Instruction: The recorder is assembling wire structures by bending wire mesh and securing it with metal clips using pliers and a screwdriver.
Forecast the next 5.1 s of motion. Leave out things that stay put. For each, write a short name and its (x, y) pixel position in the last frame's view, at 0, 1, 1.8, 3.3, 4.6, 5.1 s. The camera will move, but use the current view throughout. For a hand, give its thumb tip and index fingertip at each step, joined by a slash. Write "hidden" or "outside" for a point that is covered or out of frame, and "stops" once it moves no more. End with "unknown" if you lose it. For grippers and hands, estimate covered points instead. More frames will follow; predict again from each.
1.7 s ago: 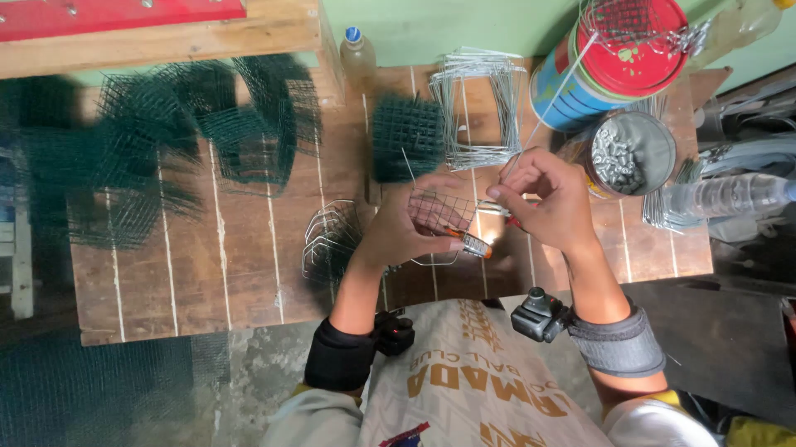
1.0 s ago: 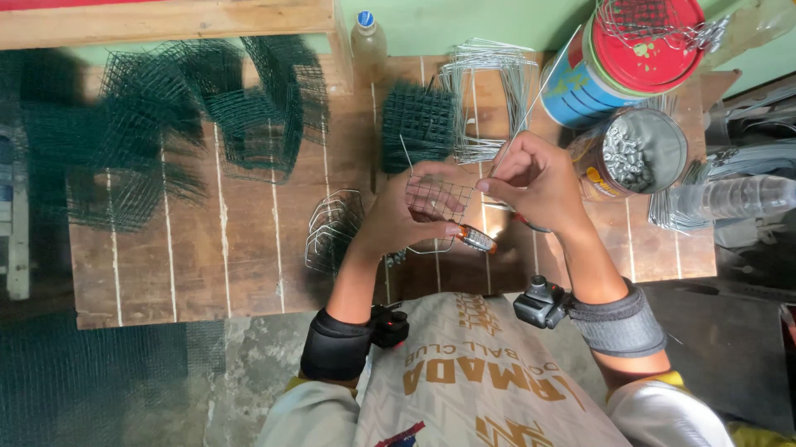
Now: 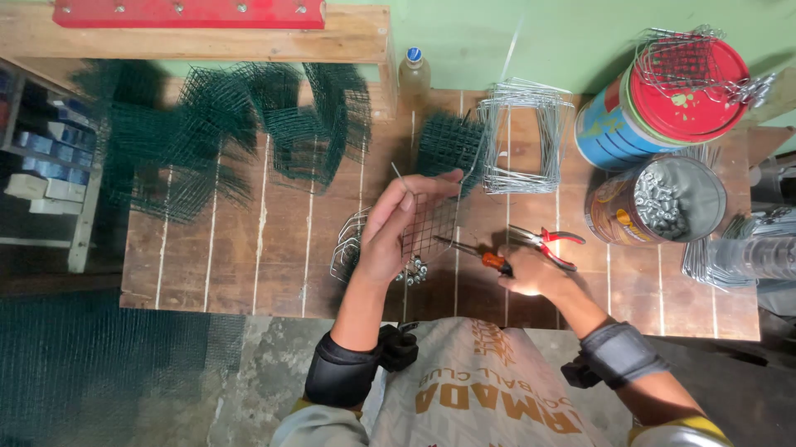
wire mesh panel with silver frame and long wire tail: (430, 223) (395, 237) (407, 239) (422, 257) (448, 233) (431, 233)
screwdriver with orange and black handle: (486, 257) (512, 248) (519, 253) (540, 257) (559, 240) (553, 246)
left hand: (411, 198)/(439, 186) (424, 217)/(430, 213) (431, 216)/(438, 210) (453, 241)/(461, 233) (474, 208)/(477, 196) (471, 212)/(465, 195)
right hand: (503, 283)/(500, 247) (546, 246)/(559, 216) (558, 254)/(554, 231) (574, 273)/(568, 260) (578, 258)/(589, 212) (590, 264)/(586, 229)

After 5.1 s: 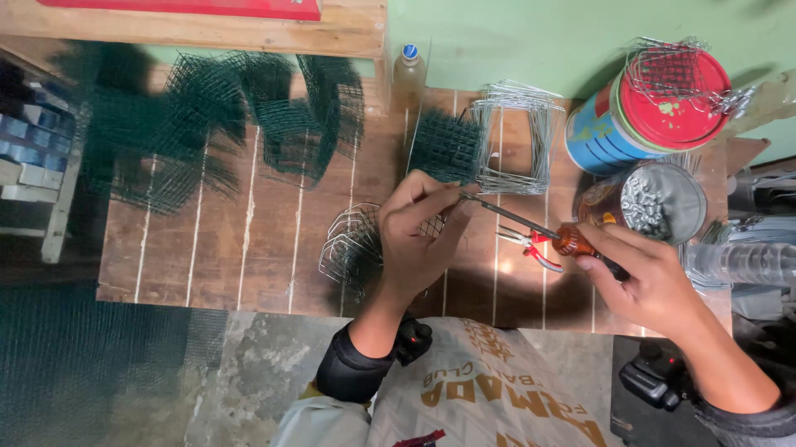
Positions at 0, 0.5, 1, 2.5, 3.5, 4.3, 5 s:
wire mesh panel with silver frame and long wire tail: (432, 226) (431, 226) (431, 224) (454, 231) (450, 233) (453, 233) (448, 240)
screwdriver with orange and black handle: (557, 237) (550, 240) (551, 234) (566, 249) (557, 246) (562, 235) (559, 257)
left hand: (472, 206)/(467, 189) (470, 204)/(470, 197) (471, 204)/(470, 189) (488, 217)/(498, 195) (492, 218)/(481, 216) (500, 219)/(484, 218) (477, 227)/(484, 220)
right hand: (584, 262)/(581, 227) (572, 265)/(569, 233) (576, 260)/(570, 223) (582, 274)/(578, 245) (568, 271)/(575, 241) (582, 241)/(584, 219) (571, 284)/(564, 247)

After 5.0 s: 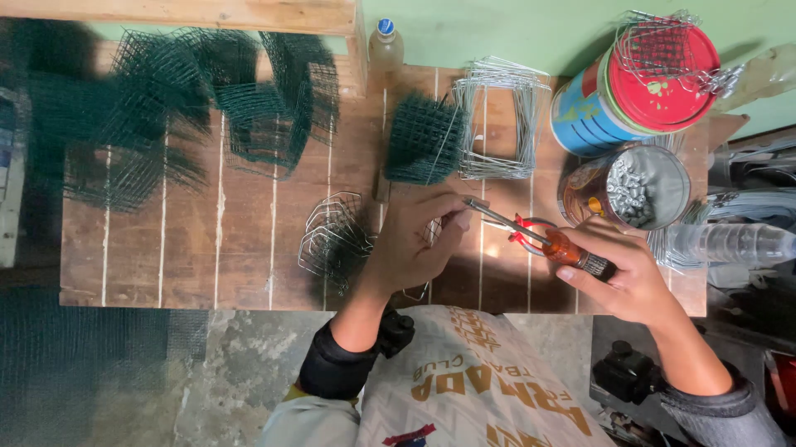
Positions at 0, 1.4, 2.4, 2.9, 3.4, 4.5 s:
wire mesh panel with silver frame and long wire tail: (434, 232) (446, 233) (451, 222) (465, 236) (442, 228) (443, 242)
screwdriver with orange and black handle: (547, 242) (551, 230) (541, 208) (535, 210) (540, 217) (546, 231)
left hand: (464, 217)/(472, 209) (493, 218)/(478, 214) (491, 211)/(486, 154) (507, 215)/(509, 198) (472, 205)/(503, 174) (490, 233)/(499, 221)
right hand: (560, 269)/(553, 232) (565, 237)/(579, 221) (561, 213)/(568, 194) (537, 221)/(546, 194) (543, 238)/(552, 212) (546, 238)/(555, 221)

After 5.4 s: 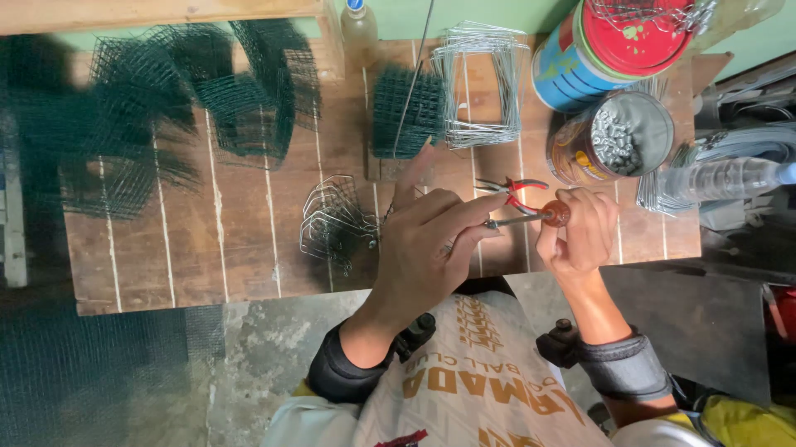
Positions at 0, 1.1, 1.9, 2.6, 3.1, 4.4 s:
wire mesh panel with silver frame and long wire tail: (444, 250) (483, 215) (461, 212) (450, 202) (471, 210) (509, 205)
screwdriver with orange and black handle: (545, 215) (497, 221) (500, 243) stops
pliers with red and black handles: (511, 192) (511, 192) (524, 199) (543, 185) (569, 195) (662, 193)
left hand: (489, 225)/(500, 200) (470, 187)/(453, 174) (451, 173)/(441, 162) (459, 171)/(445, 157) (475, 177)/(469, 169) (508, 168)/(513, 150)
right hand: (555, 206)/(562, 195) (498, 233)/(491, 219) (520, 214)/(524, 193) (511, 203)/(526, 193) (528, 201)/(542, 192) (549, 193)/(574, 192)

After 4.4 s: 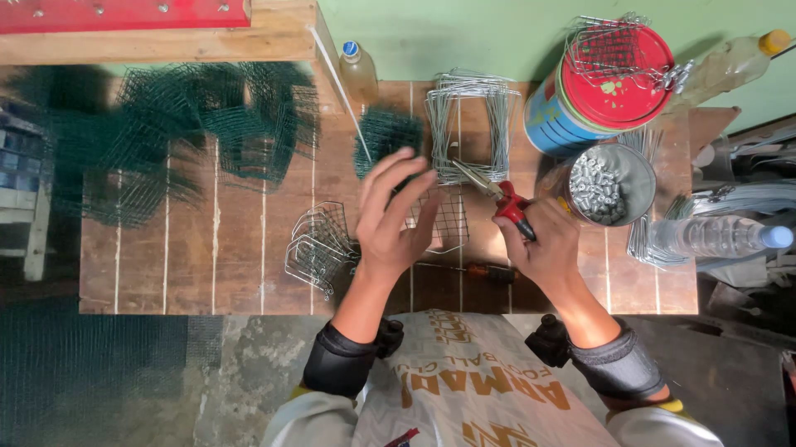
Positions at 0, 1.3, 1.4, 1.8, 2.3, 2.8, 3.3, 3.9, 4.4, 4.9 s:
wire mesh panel with silver frame and long wire tail: (434, 221) (427, 226) (426, 228) (430, 225) (392, 233) (378, 237) (378, 231) (388, 242) stops
screwdriver with orange and black handle: (470, 269) (470, 269) (470, 269) (470, 269) (470, 269) (470, 269) (469, 266) (451, 216) (439, 216) (445, 219)
pliers with red and black handles: (507, 202) (507, 203) (503, 205) (506, 210) (491, 223) (476, 225) (445, 224) stops
left hand: (438, 190)/(430, 173) (429, 218)/(434, 174) (428, 219)/(431, 169) (411, 198)/(423, 182) (354, 192)/(379, 191) (341, 200)/(343, 183) (343, 198)/(347, 184) (360, 187)/(364, 182) stops
right hand: (496, 219)/(520, 220) (497, 214)/(520, 225) (497, 214)/(520, 227) (501, 216)/(520, 225) (497, 228)/(504, 220) (493, 239)/(495, 226) (488, 282)/(485, 258) (477, 233)/(483, 207) (464, 235)/(473, 204) (478, 230)/(466, 211)

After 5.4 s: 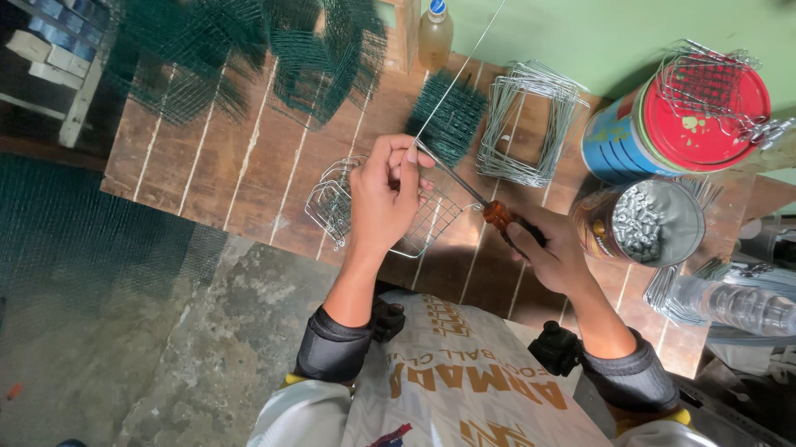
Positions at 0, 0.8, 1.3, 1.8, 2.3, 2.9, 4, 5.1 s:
wire mesh panel with silver frame and long wire tail: (425, 220) (424, 221) (432, 219) (434, 221) (433, 219) (434, 221) (432, 219) (445, 228)
screwdriver with orange and black handle: (489, 209) (486, 211) (497, 214) (499, 210) (494, 210) (495, 215) (499, 218) (518, 238)
left hand: (415, 152)/(416, 146) (414, 155)/(415, 147) (429, 151)/(429, 152) (435, 151)/(432, 149) (434, 148)/(432, 145) (434, 152)/(432, 146) (436, 150)/(435, 146) (449, 176)/(451, 171)
right hand: (512, 228)/(500, 214) (511, 228)/(499, 227) (520, 231)/(508, 241) (504, 244)/(512, 213) (501, 244)/(505, 215) (494, 247)/(503, 221) (503, 252)/(515, 223) (531, 275)/(519, 271)

